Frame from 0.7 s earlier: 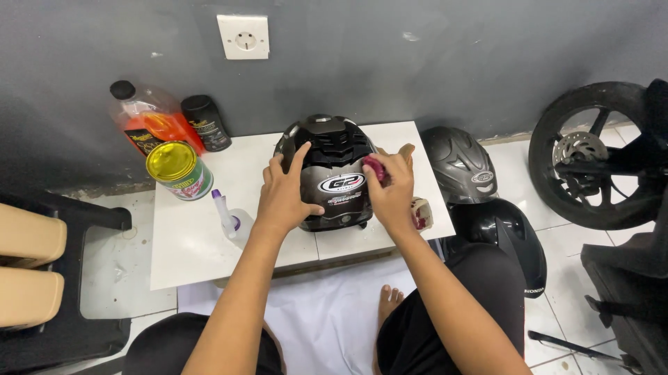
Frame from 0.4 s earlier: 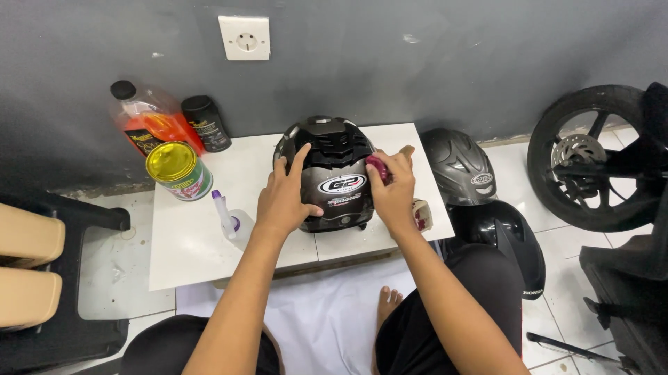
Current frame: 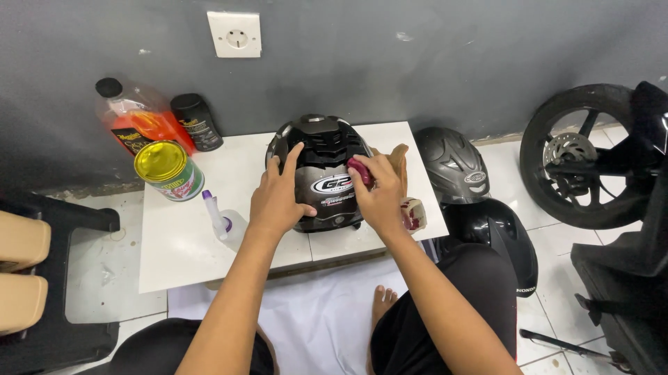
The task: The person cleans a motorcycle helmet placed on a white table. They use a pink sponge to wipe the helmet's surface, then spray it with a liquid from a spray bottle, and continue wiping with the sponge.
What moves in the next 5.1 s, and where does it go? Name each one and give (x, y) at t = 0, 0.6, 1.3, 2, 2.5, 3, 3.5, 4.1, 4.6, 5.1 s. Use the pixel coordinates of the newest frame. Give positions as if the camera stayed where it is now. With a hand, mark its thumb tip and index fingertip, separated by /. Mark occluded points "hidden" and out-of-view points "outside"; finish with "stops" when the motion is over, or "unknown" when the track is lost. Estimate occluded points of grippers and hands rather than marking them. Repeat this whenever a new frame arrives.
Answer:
pink sponge: (360, 171) (376, 168) (334, 179) (342, 176) (316, 183) (318, 175) (289, 188) (286, 191) (310, 177) (304, 177)
left hand: (315, 214)/(299, 145) (315, 212)/(298, 144) (317, 214)/(282, 155) (316, 215)/(276, 159) (313, 215)/(270, 166) (313, 216)/(268, 192) (300, 214)/(270, 190) (286, 221)/(265, 189) (308, 217)/(268, 191) (312, 217)/(267, 190)
right hand: (349, 169)/(351, 158) (368, 165)/(371, 158) (332, 179)/(331, 171) (338, 175)/(338, 170) (318, 187)/(312, 180) (319, 178)/(314, 169) (295, 203)/(286, 194) (290, 200)/(284, 199) (309, 188)/(306, 182) (307, 188)/(298, 181)

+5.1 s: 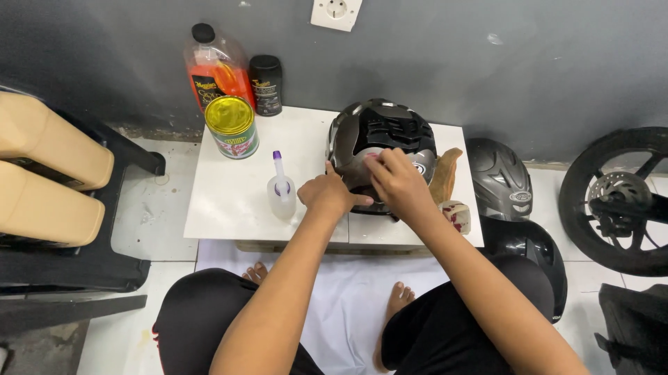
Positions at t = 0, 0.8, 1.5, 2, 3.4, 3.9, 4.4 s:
pink sponge: (372, 159) (370, 149) (367, 151) (371, 149) (398, 155) (400, 157) (426, 161)
left hand: (370, 200)/(328, 166) (371, 202)/(328, 166) (371, 202)/(328, 166) (367, 205)/(329, 166) (371, 209)/(353, 129) stops
right hand: (372, 171)/(366, 162) (373, 161)/(365, 151) (368, 161)/(364, 152) (371, 161)/(367, 150) (404, 163)/(402, 163) (405, 164)/(401, 165) (423, 160)/(424, 157)

